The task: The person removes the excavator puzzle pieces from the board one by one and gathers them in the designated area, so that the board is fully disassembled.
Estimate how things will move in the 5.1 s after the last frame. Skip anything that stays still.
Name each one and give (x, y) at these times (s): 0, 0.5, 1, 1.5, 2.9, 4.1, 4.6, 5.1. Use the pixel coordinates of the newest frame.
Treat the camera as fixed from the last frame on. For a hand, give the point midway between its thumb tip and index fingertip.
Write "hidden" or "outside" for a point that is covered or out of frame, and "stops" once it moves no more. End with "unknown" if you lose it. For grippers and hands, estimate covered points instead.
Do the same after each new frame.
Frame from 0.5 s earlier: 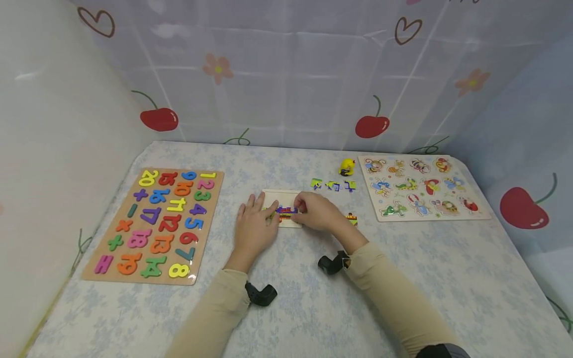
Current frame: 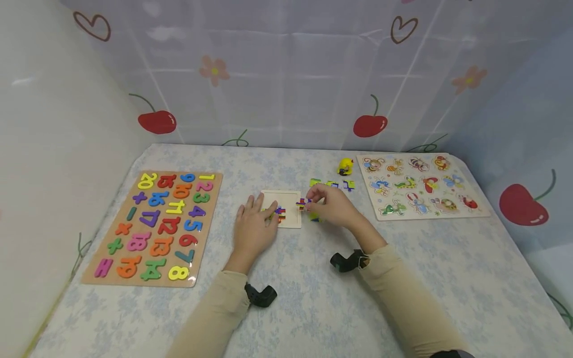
red and purple striped jigsaw piece: (304, 204) (349, 202) stops
purple, green and red jigsaw piece: (280, 214) (280, 214) (280, 214) (280, 214) (277, 214) (312, 198) (335, 193) (334, 197)
right hand: (309, 203) (354, 199) (356, 199) (358, 200) (283, 213) (309, 196) (334, 192) (333, 195)

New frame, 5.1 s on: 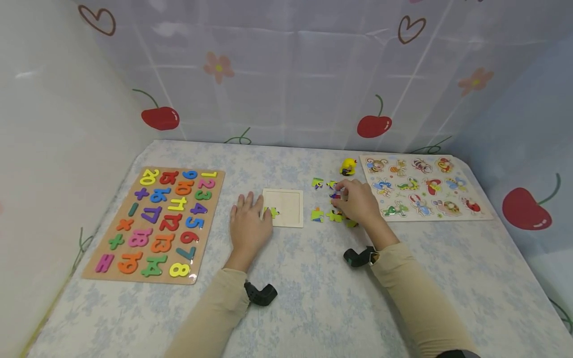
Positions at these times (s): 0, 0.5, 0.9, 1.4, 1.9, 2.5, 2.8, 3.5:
green, yellow and orange jigsaw piece: (273, 212) (273, 212) (273, 212) (273, 212) (270, 211) (276, 207) (298, 198) (315, 197)
right hand: (336, 195) (332, 191) (320, 193) (295, 200) (276, 210) (282, 207) (303, 197) (321, 197)

